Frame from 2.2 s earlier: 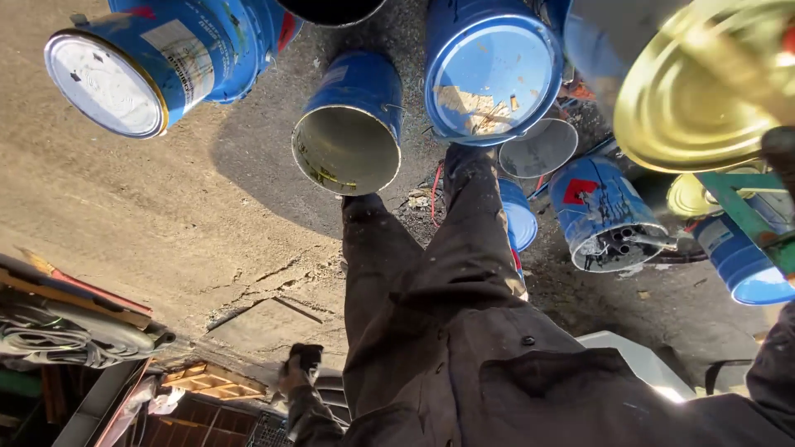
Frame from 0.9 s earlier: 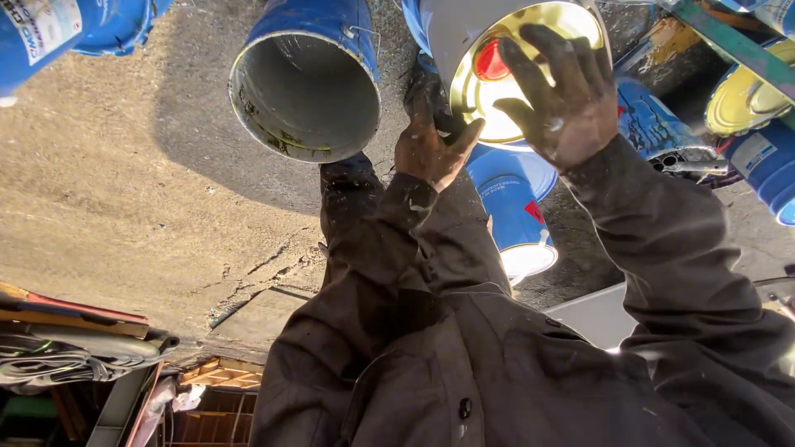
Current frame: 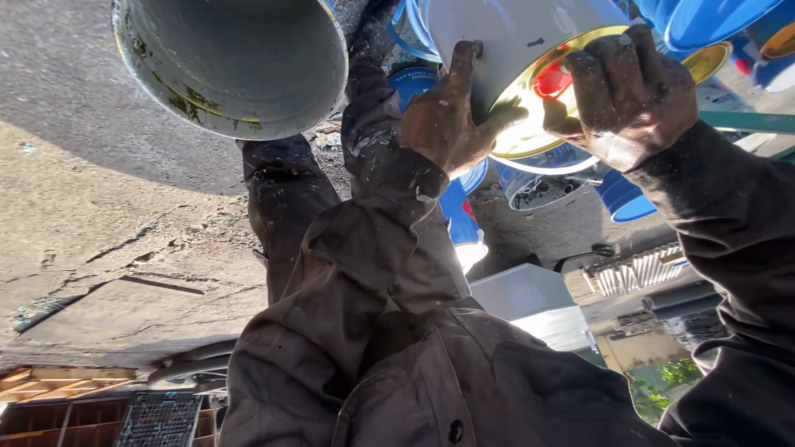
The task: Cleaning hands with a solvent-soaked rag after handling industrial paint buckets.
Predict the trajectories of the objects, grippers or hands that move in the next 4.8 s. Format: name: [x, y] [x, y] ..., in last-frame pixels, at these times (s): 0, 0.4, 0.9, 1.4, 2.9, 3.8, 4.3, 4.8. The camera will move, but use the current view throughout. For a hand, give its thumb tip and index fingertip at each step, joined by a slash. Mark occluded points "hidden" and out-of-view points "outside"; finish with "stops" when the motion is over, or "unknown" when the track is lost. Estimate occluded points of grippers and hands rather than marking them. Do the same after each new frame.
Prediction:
grey metal can with gold lid: [522, 56] [547, 31] [586, 51] [586, 51] [516, 61] [490, 73] [510, 7] [572, 52]
red plastic cap: [553, 78] [564, 64] [556, 73] [562, 74] [557, 93] [536, 117] [684, 102] [632, 145]
left hand: [523, 115]/[470, 41] [521, 118]/[466, 46] [524, 129]/[497, 72] [530, 121]/[465, 43] [491, 120]/[499, 37] [508, 132]/[553, 76] [509, 125]/[548, 30] [510, 112]/[507, 24]
right hand: [533, 107]/[579, 56] [572, 92]/[573, 77] [582, 96]/[571, 78] [583, 106]/[575, 76] [558, 128]/[569, 87] [527, 127]/[552, 124] [597, 181]/[620, 173] [607, 190]/[624, 163]

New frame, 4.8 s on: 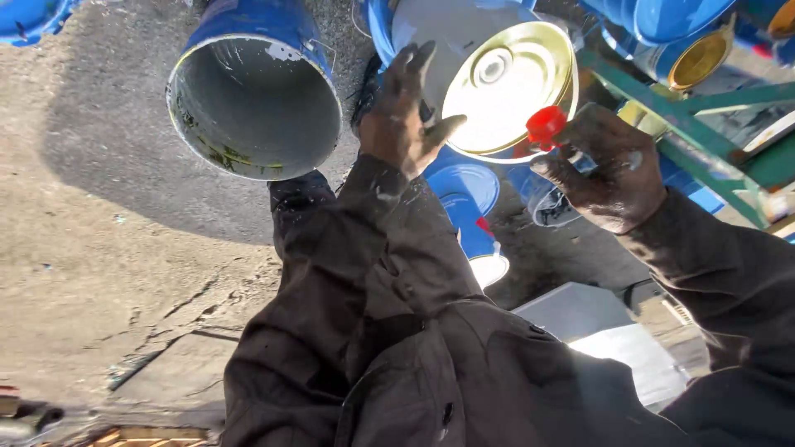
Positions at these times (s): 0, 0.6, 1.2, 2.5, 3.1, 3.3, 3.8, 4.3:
grey metal can with gold lid: [487, 65] [502, 59] [502, 59] [459, 88] [463, 92] [465, 88] [466, 84] [469, 82]
red plastic cap: [547, 127] [523, 151] [521, 123] [496, 101] [491, 101] [491, 97] [521, 100] [515, 99]
black rag: [425, 112] [456, 172] [428, 165] [438, 140] [440, 142] [441, 138] stops
left hand: [460, 123]/[432, 52] [502, 166]/[520, 148] [466, 153]/[476, 134] [459, 133]/[432, 99] [461, 134]/[435, 98] [462, 132]/[436, 98] [462, 128]/[434, 91] [466, 129]/[437, 91]
right hand: [536, 168]/[544, 143] [531, 189]/[525, 150] [515, 136]/[520, 136] [520, 120]/[510, 117] [502, 116]/[489, 107] [495, 101]/[500, 111] [556, 96]/[530, 93] [550, 124]/[536, 108]

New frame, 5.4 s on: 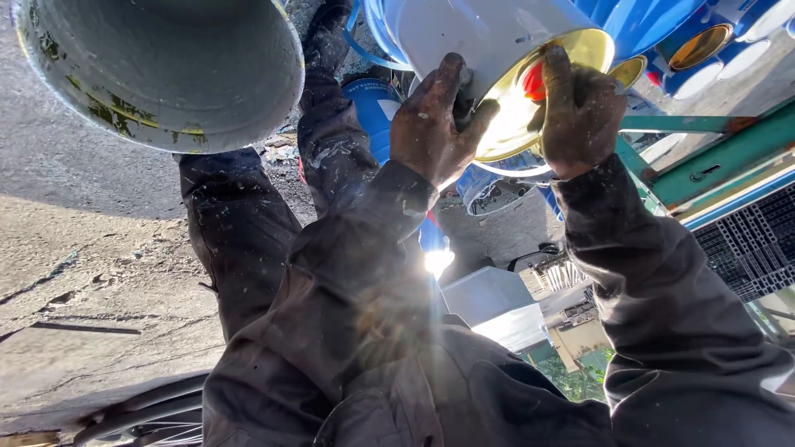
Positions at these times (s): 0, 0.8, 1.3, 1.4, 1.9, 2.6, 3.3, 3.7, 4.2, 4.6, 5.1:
grey metal can with gold lid: [499, 60] [503, 65] [521, 51] [529, 46] [508, 73] [445, 68] [446, 77] [438, 67] [448, 87] [456, 85] [510, 82]
red plastic cap: [537, 82] [539, 80] [539, 66] [547, 66] [519, 68] [472, 71] [475, 81] [473, 69] [483, 110] [480, 107] [524, 106]
left hand: [498, 106]/[466, 58] [488, 106]/[455, 48] [492, 107]/[443, 51] [496, 106]/[444, 51] [488, 131]/[480, 25] [432, 120]/[459, 54] [432, 106]/[474, 53] [432, 95]/[467, 45] [432, 118]/[473, 52] [440, 131]/[473, 51] [491, 137]/[521, 36]
right hand: [555, 53]/[538, 91] [535, 111]/[545, 77] [536, 98]/[553, 69] [532, 98]/[552, 71] [510, 99]/[518, 68] [464, 111]/[471, 88] [468, 110]/[481, 94] [475, 108]/[493, 95] [482, 140]/[491, 116] [507, 142]/[536, 122] [535, 137]/[547, 112]

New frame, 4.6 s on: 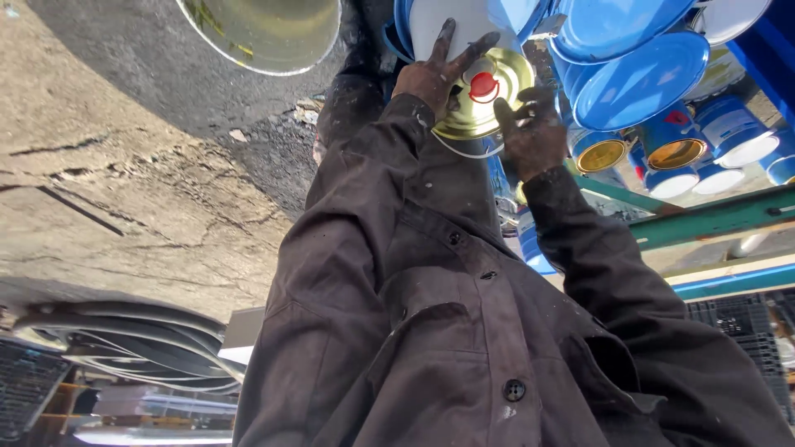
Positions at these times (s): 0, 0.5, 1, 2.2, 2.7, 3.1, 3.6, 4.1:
grey metal can with gold lid: [472, 62] [502, 63] [544, 72] [573, 89] [569, 76] [570, 59] [559, 58] [528, 65]
red plastic cap: [483, 87] [514, 85] [542, 80] [547, 134] hidden hidden hidden hidden
black rag: hidden hidden hidden [539, 113] [540, 107] [534, 87] [516, 79] [507, 65]
left hand: [447, 100]/[492, 36] [483, 106]/[526, 26] [507, 104]/[563, 23] [551, 104]/[584, 88] [552, 105]/[563, 94] [552, 93]/[556, 86] [531, 84]/[554, 36] [508, 79]/[549, 26]
right hand: [493, 107]/[518, 102] [512, 99]/[525, 78] [536, 113]/[556, 75] [553, 138]/[582, 128] unknown

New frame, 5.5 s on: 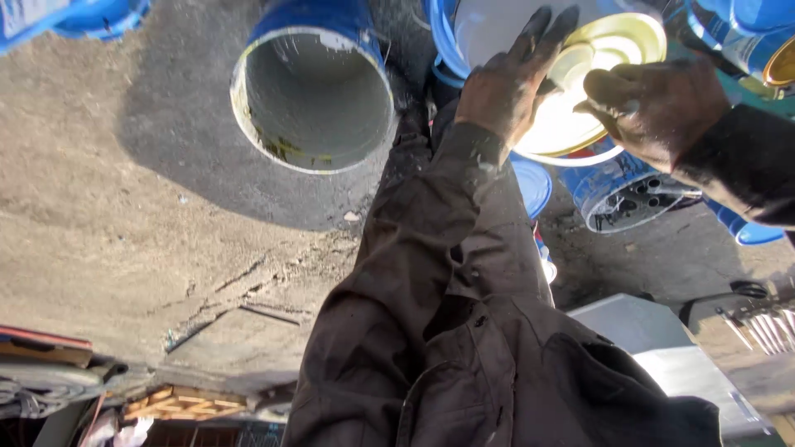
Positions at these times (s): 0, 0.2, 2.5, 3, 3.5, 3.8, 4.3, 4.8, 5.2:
grey metal can with gold lid: [553, 60] [562, 55] [706, 20] [706, 20] [706, 20] [724, 28] [720, 10] outside outside
black rag: [529, 84] [544, 85] [545, 104] [485, 163] [573, 93] [773, 9] [678, 30] [547, 2] outside
left hand: [548, 84]/[568, 18] [557, 87]/[568, 17] [550, 88]/[538, 31] [477, 108]/[477, 96] [575, 104]/[568, 56] [766, 53]/outside [700, 48]/[704, 33] [567, 5]/outside [338, 2]/outside
right hand: [579, 104]/[593, 88] [598, 105]/[626, 93] unknown

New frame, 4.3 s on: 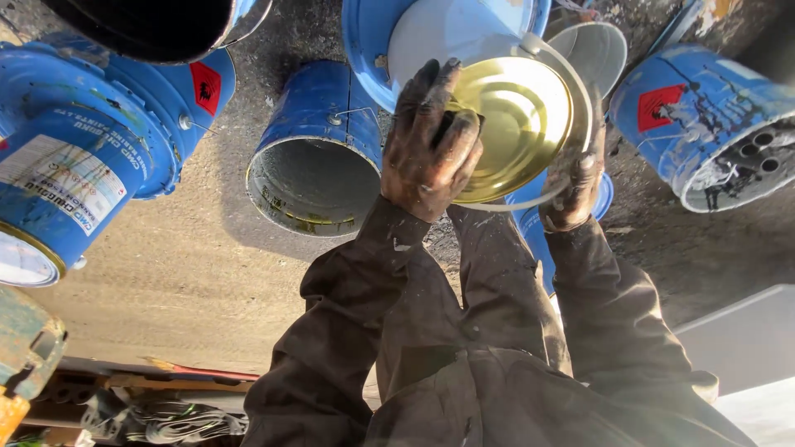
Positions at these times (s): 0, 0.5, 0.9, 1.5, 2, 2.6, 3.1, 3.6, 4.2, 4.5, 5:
grey metal can with gold lid: [478, 97] [344, 124] [229, 144] [212, 163] [231, 159] [229, 184] [217, 200] [240, 187] [248, 178] [227, 188] [215, 201]
black rag: [447, 124] [292, 162] [197, 176] [225, 170] [245, 160] [257, 200] [250, 204] [278, 192] [280, 185] [255, 196] [258, 204]
left hand: [481, 129]/[468, 122] [319, 153]/[292, 142] [187, 184]/[184, 159] [199, 171]/[212, 153] [223, 160]/[228, 144] [245, 206]/[253, 195] [235, 213]/[238, 192] [267, 193]/[263, 184] [276, 180]/[257, 177] [236, 196]/[245, 189] [245, 196]/[250, 195]
right hand: [596, 161]/[592, 97] [411, 170]/[414, 85] [212, 190]/[189, 134] [182, 236]/[149, 211] [199, 221]/[193, 226] [237, 275]/[232, 275] [221, 272]/[211, 279] [219, 271]/[205, 277] [231, 265]/[222, 269] [245, 262]/[233, 267] [235, 299]/[245, 270]

